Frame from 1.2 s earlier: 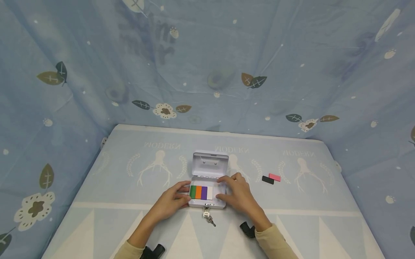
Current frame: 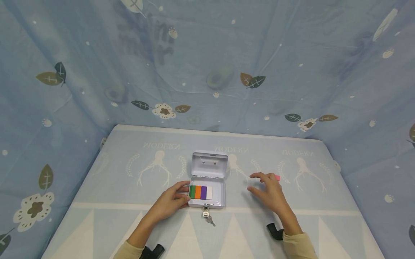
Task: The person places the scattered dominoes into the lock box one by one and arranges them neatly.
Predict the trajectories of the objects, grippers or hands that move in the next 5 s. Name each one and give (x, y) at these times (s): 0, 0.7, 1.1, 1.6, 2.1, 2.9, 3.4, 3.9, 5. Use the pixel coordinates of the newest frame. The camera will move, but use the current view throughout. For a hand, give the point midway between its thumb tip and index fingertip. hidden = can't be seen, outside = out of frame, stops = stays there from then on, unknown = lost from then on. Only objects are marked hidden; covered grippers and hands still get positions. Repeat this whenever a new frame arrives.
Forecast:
pink domino: (278, 178) (278, 178) (278, 178) (278, 178) (274, 176) (273, 176) (271, 176) (262, 179) (235, 188)
right hand: (248, 184) (264, 180) (274, 178) (277, 176) (273, 177) (272, 177) (269, 177) (261, 181) (234, 191)

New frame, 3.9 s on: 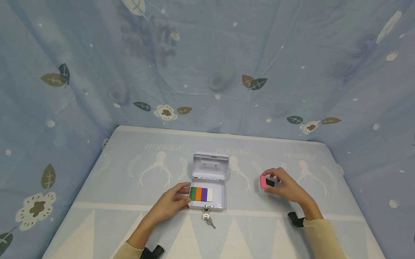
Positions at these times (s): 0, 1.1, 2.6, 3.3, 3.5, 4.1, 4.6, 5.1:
pink domino: (263, 181) (236, 190) (216, 194) stops
right hand: (262, 184) (234, 193) (215, 197) (219, 192) (226, 189) (250, 183) (263, 182) (270, 183)

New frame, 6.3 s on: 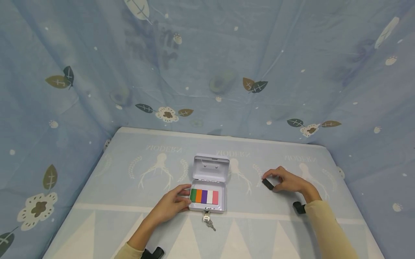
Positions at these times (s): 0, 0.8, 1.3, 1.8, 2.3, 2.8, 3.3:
black domino: (268, 184) (258, 188) (249, 190) (237, 194) (223, 195) (220, 198) (221, 199)
right hand: (267, 186) (257, 190) (248, 192) (236, 196) (222, 198) stops

